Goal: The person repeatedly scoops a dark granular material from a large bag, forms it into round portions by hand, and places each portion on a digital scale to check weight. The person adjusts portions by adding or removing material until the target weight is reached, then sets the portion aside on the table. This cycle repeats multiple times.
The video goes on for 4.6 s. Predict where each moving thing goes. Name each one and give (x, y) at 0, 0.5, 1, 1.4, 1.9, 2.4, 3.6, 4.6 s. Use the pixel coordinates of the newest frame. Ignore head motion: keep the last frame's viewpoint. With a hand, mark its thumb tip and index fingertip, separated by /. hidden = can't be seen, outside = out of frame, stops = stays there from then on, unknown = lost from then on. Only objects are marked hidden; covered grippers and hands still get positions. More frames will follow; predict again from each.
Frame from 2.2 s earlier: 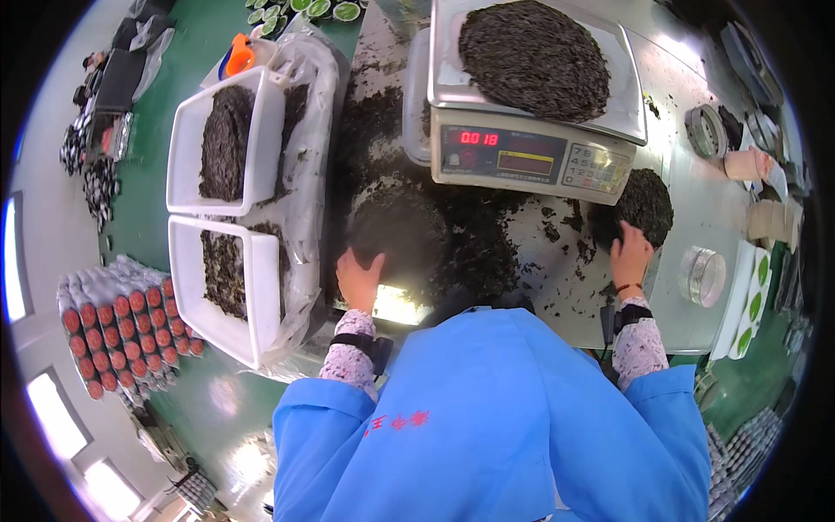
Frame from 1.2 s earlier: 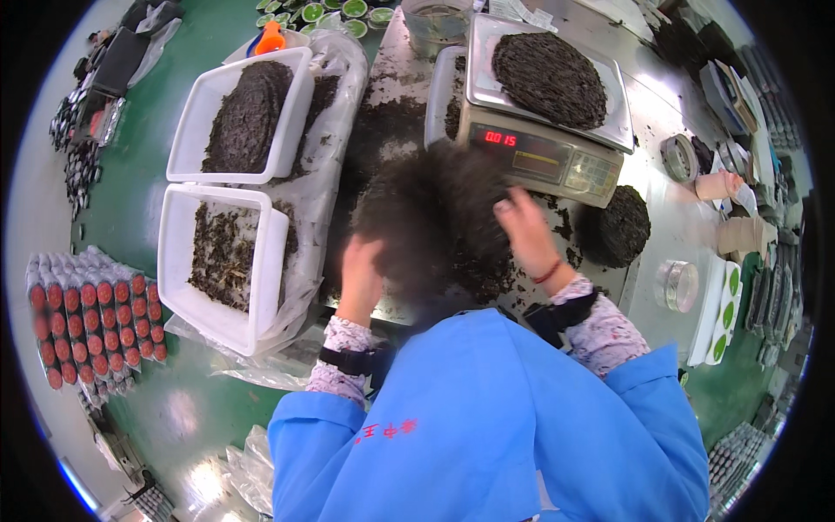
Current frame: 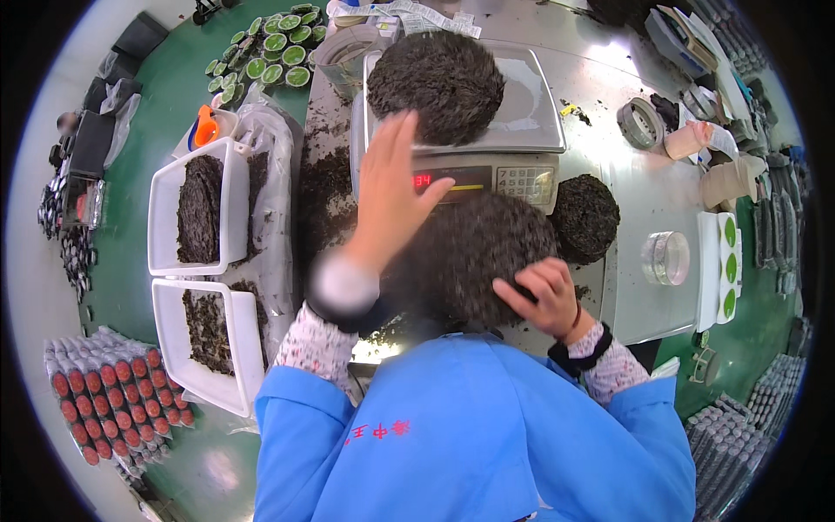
round dried seaweed cake: (485, 258) (246, 199) (208, 208) stops
round dried seaweed cake: (436, 87) (437, 85) (437, 85) (437, 85) (437, 85) (437, 85) (587, 213) (577, 220)
round dried seaweed cake: hidden (345, 293) (368, 280) (357, 281) (434, 244) (444, 278) (448, 103) (448, 103)
left hand: (441, 178)/(414, 116) (205, 255)/(210, 240) (360, 313)/(336, 300) (343, 303)/(346, 291) (371, 320)/(370, 293) (287, 292)/(281, 283) (333, 241)/(319, 228) (342, 297)/(318, 281)
right hand: (521, 296)/(500, 284) (453, 286)/(429, 275) (410, 319)/(390, 292) (377, 318)/(369, 290) (469, 261)/(474, 242) (491, 268)/(490, 254) (580, 258)/(589, 224) (475, 243)/(463, 228)

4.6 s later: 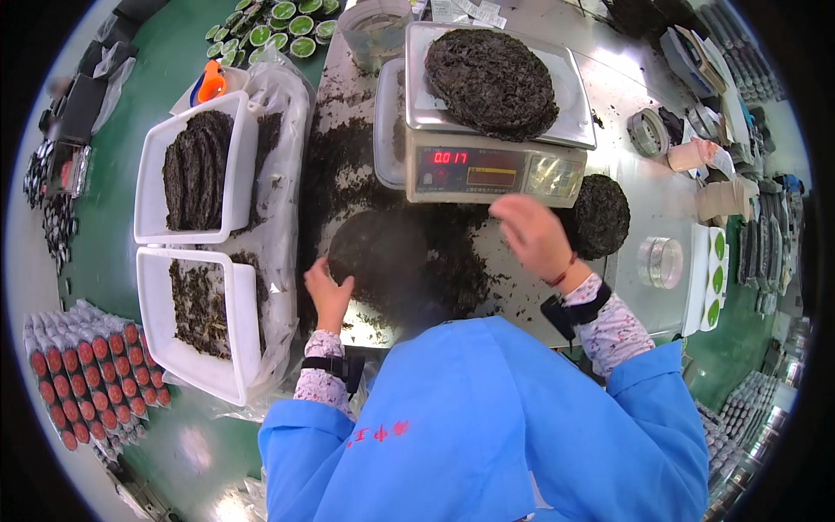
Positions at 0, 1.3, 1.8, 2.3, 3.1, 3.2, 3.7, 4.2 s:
round dried seaweed cake: (491, 84) (487, 94) (479, 103) (487, 98) stops
torn seaweed layer: hidden (507, 96) (554, 86) (524, 263) (492, 237) stops
round dried seaweed cake: hidden hidden hidden (385, 253) (386, 266) (386, 263) (480, 248) (485, 251)
left hand: (347, 275)/(322, 256) (474, 79)/(472, 50) (476, 80)/(473, 50) (338, 130)/(333, 109) (357, 270)/(356, 261) (348, 268)/(350, 264) (393, 291)/(391, 263) (303, 260)/(295, 250)
right hand: (507, 226)/(499, 210) (514, 82)/(505, 70) (560, 100)/(548, 76) (545, 274)/(549, 242) (435, 279)/(411, 263) (442, 263)/(429, 246) (506, 265)/(510, 256) (510, 272)/(513, 262)

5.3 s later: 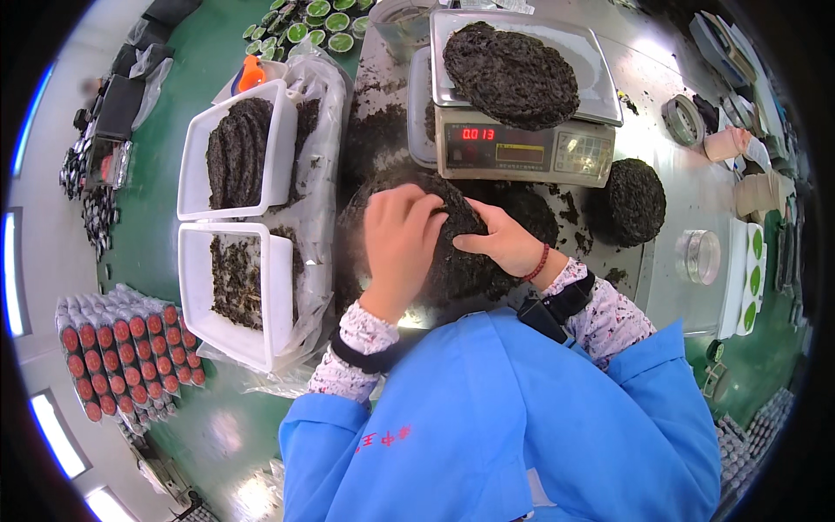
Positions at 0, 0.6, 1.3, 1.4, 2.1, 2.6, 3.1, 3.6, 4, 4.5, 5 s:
round dried seaweed cake: (510, 77) (510, 77) (552, 101) (585, 119) (632, 195) (640, 191) stops
round dried seaweed cake: (437, 238) (448, 239) (439, 93) (472, 63) (506, 71) stops
round dried seaweed cake: hidden hidden hidden hidden (419, 229) (459, 214) (448, 238) (420, 219) (416, 230) (487, 201) (508, 238)
left hand: (437, 215)/(436, 202) (210, 277)/(204, 270) (399, 126)/(388, 101) (430, 88)/(416, 66) (398, 251)/(368, 237) (396, 267)/(387, 249) (398, 243)/(393, 231) (447, 232)/(440, 226) (435, 244)/(431, 242) (195, 302)/(185, 293) (411, 249)/(408, 244)
right hand: (454, 242)/(439, 205) (478, 246)/(468, 207) (579, 143)/(556, 112) (615, 156)/(595, 128) (587, 229)/(594, 203) (489, 233)/(473, 209) (500, 235)/(496, 207) (458, 239)/(450, 222) (451, 253)/(449, 232) (526, 208)/(524, 193) (545, 248)/(542, 235)

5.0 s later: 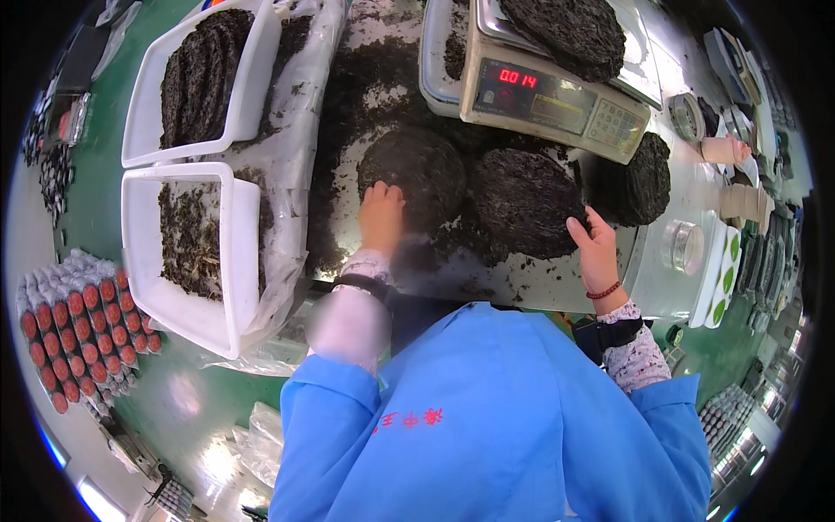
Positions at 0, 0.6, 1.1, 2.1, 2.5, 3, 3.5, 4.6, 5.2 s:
round dried seaweed cake: (564, 29) (564, 29) (564, 29) (564, 29) (564, 29) (564, 29) (575, 34) (637, 30) (661, 169)
round dried seaweed cake: (527, 202) (527, 198) (542, 220) (538, 139) (424, 172) outside outside outside (562, 15)
left hand: (401, 202)/(398, 197) (326, 199)/(307, 164) (407, 228)/(418, 197) (274, 183)/(279, 164) (337, 179)/(345, 159) outside outside outside (398, 83)/(376, 68)
right hand: (570, 220)/(564, 205) (567, 211)/(563, 196) (581, 234)/(577, 219) (613, 207)/(609, 186) (541, 233)/(540, 225) (556, 37)/(545, 10) (525, 2)/outside (608, 96)/(602, 63) (638, 201)/(644, 185)

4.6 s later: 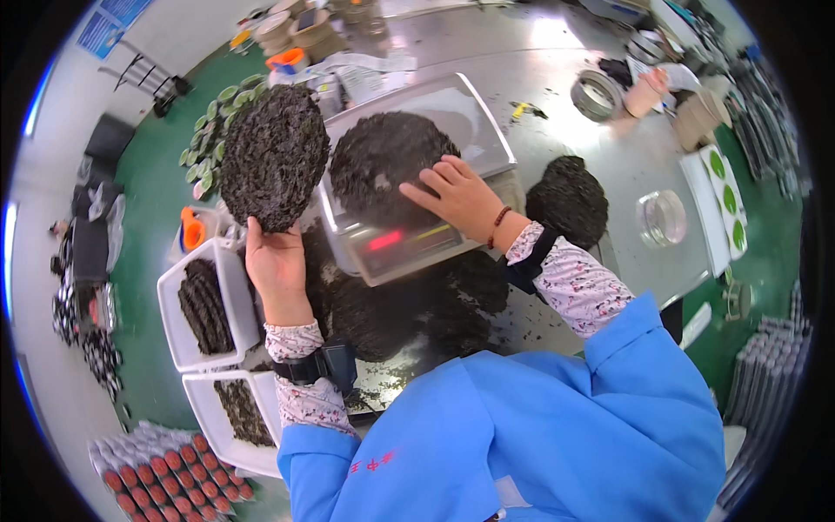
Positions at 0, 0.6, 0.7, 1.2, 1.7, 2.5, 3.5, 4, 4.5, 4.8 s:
round dried seaweed cake: (393, 167) (558, 196) (556, 195) (534, 197) (534, 197) hidden hidden hidden hidden hidden
round dried seaweed cake: (274, 157) (380, 156) (380, 156) (380, 156) (374, 156) (539, 222) stops
round dried seaweed cake: hidden hidden hidden (370, 320) (362, 321) (437, 339) (428, 282) (377, 274) (412, 145) (412, 145)
left hand: (249, 215)/(255, 191) (316, 279)/(301, 271) (332, 319)/(309, 312) (363, 335)/(333, 334) (342, 342)/(333, 329) (408, 345)/(405, 333) (281, 369)/(280, 361) (301, 344)/(319, 322) (365, 343)/(334, 343) (361, 346)/(351, 337)
right hand: (442, 205)/(415, 190) (569, 225)/(566, 208) (564, 235)/(562, 213) (511, 284)/(496, 279) (409, 198)/(386, 168) (460, 336)/(439, 335) (456, 287)/(447, 276) (396, 267)/(386, 220) (419, 244)/(403, 229) (408, 346)/(389, 323)

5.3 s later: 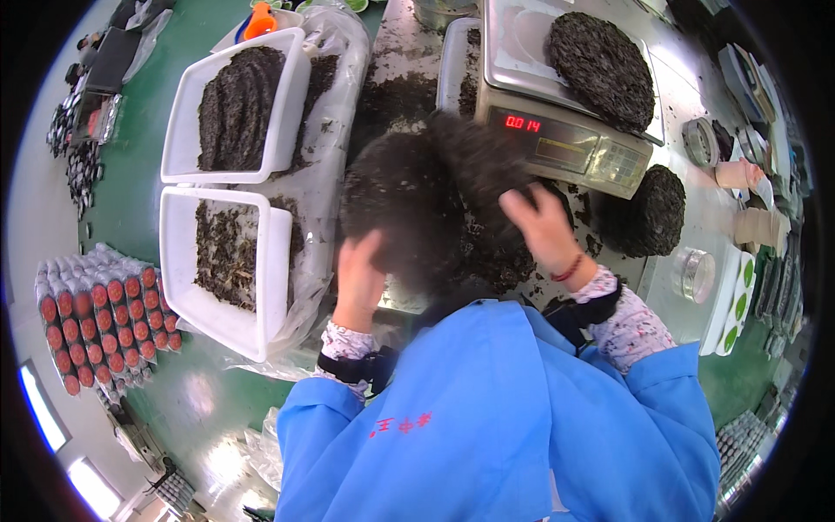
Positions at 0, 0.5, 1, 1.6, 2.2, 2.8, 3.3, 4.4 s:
round dried seaweed cake: (600, 70) (600, 70) (600, 70) (662, 137) (657, 208) stops
round dried seaweed cake: (411, 209) (449, 212) (476, 220) (561, 51) (568, 59) (568, 59) (568, 59) (627, 117)
round dried seaweed cake: hidden hidden hidden (426, 241) (426, 241) (427, 220) (363, 193) (438, 68)
left hand: (374, 232)/(376, 218) (399, 269)/(415, 247) (370, 259)/(359, 218) (458, 68)/(461, 58) (402, 257)/(367, 248) (442, 265)/(426, 220) (336, 246)/(334, 231) (420, 78)/(397, 57)
right hand: (503, 198)/(496, 180) (564, 190)/(540, 179) (535, 219)/(511, 190) (678, 183)/(676, 150) (647, 236)/(655, 204) (441, 282)/(443, 216) (570, 188)/(554, 173) (644, 164)/(637, 132)

